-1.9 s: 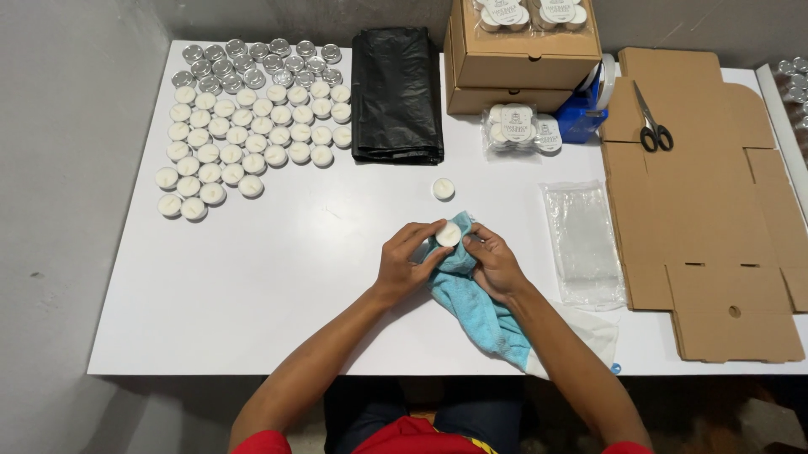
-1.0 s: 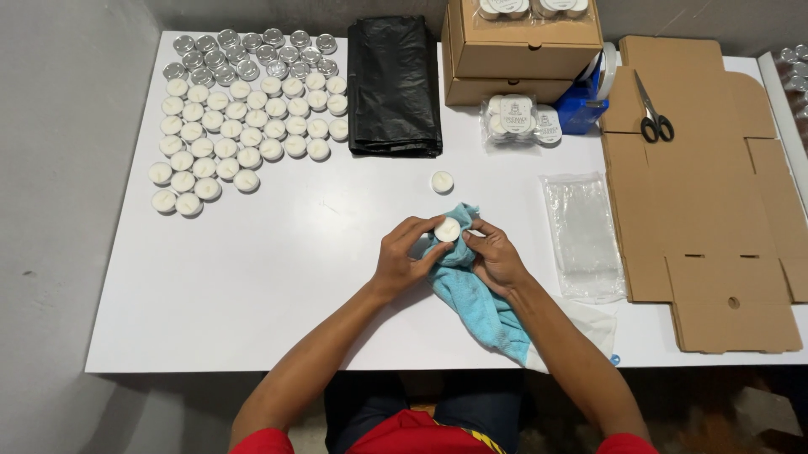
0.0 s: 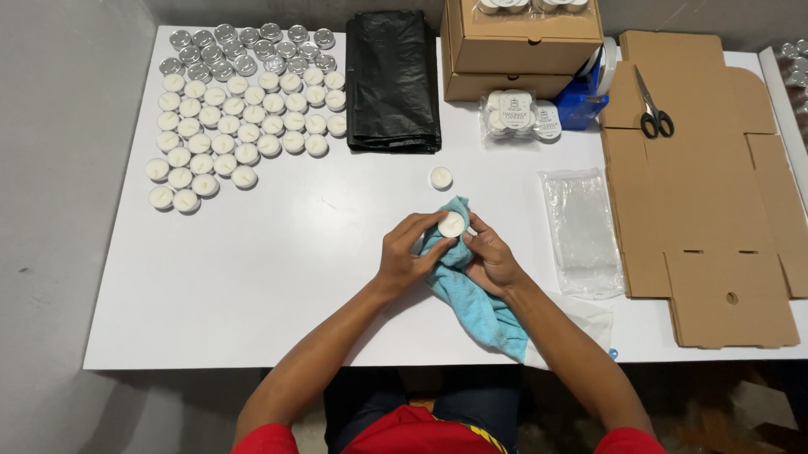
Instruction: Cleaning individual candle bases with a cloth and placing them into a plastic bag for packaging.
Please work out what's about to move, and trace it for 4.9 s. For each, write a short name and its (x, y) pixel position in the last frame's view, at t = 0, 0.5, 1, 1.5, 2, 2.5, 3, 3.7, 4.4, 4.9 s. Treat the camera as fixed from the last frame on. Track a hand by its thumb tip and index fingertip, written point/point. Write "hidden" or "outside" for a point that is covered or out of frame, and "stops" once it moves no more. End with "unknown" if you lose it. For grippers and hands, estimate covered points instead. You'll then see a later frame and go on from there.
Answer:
light blue cloth: (476, 300) (475, 301) (467, 283) (464, 286) (457, 287) (458, 288) (459, 286) (470, 293) (474, 303) (474, 303)
white tealight candle: (451, 224) (449, 227) (415, 193) (418, 184) stops
white tealight candle: (244, 177) (244, 177) (244, 177) (244, 177) (244, 177) (238, 178) (335, 189) (442, 222) (448, 232) (448, 233)
left hand: (452, 238)/(446, 211) (452, 241)/(446, 213) (420, 205)/(406, 182) (421, 198)/(407, 177) (323, 188)/(295, 174) (251, 181)/(224, 181) (345, 202)/(324, 177) (447, 235)/(436, 207) (450, 244)/(445, 213) (452, 246)/(446, 218)
right hand: (465, 230)/(456, 214) (464, 224)/(461, 221) (463, 225)/(466, 227) (456, 229)/(459, 230) (456, 230)/(457, 230) (456, 230)/(458, 230) (456, 228)/(450, 223) (457, 230)/(454, 220) (459, 235)/(452, 212) (460, 234)/(453, 219)

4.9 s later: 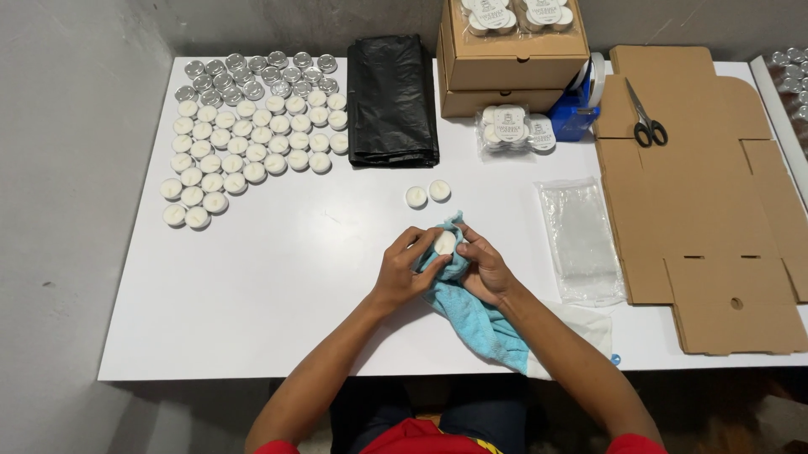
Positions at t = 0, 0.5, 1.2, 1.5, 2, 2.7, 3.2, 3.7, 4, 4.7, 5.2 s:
light blue cloth: (473, 311) (472, 312) (471, 310) (471, 311) (468, 307) (467, 305) (469, 311) (468, 310) (470, 311) (463, 294) (462, 294)
white tealight candle: (444, 242) (440, 243) (438, 242) (437, 242) (436, 241) (436, 240) (439, 244) (438, 243) (439, 243) (395, 207) (403, 193)
left hand: (448, 255)/(442, 228) (446, 253)/(440, 228) (444, 253)/(436, 226) (441, 254)/(433, 227) (440, 251)/(431, 224) (440, 251)/(431, 226) (443, 255)/(436, 228) (441, 253)/(434, 225) (442, 254)/(435, 227) (402, 216)/(385, 198) (412, 205)/(395, 187)

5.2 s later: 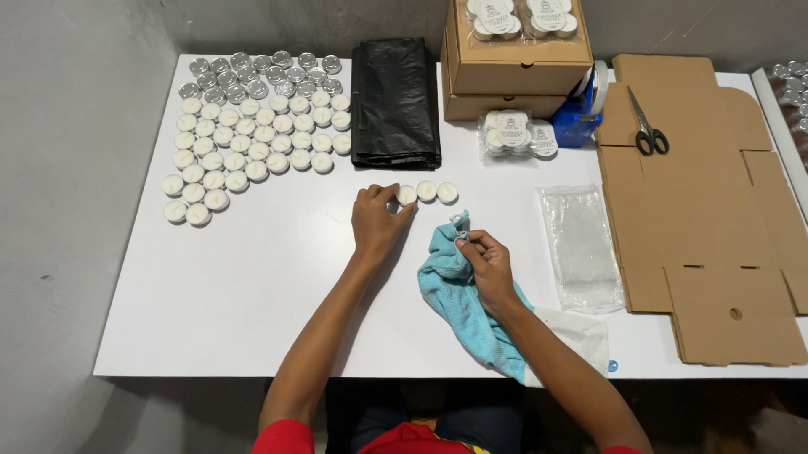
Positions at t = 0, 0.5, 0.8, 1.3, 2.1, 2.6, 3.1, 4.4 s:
light blue cloth: (462, 296) (458, 303) (456, 305) (457, 306) (468, 310) (464, 302) (465, 308) (474, 317)
white tealight candle: (198, 214) (198, 214) (198, 214) (195, 216) (443, 230) (443, 230) (444, 234) (449, 247)
left hand: (413, 207)/(397, 188) (307, 206)/(284, 196) (203, 227)/(179, 220) (202, 224)/(179, 219) (448, 245)/(442, 217) (447, 246)/(436, 218) (442, 246)/(435, 218) (450, 258)/(446, 233)
right hand: (460, 241)/(458, 240) (458, 242)/(457, 241) (457, 242)/(455, 241) (455, 243)/(454, 241) (458, 239)/(454, 221) (455, 245)/(454, 222) (454, 246)/(452, 225) (462, 258)/(453, 231)

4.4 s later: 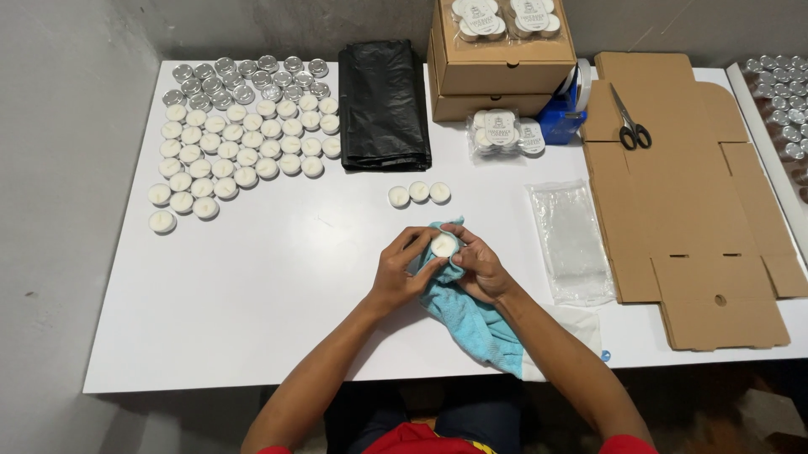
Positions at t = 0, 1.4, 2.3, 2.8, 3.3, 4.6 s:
light blue cloth: (470, 314) (463, 310) (462, 310) (464, 312) (464, 310) (471, 296)
white tealight candle: (443, 246) (437, 242) (436, 244) (436, 243) (436, 243) (417, 224)
left hand: (445, 257)/(440, 232) (439, 253)/(433, 227) (439, 254)/(431, 227) (440, 255)/(433, 226) (439, 256)/(432, 227) (421, 234)/(409, 214)
right hand: (456, 256)/(446, 229) (450, 253)/(447, 234) (449, 255)/(445, 230) (450, 246)/(447, 237) (447, 253)/(443, 235) (478, 226)/(474, 222)

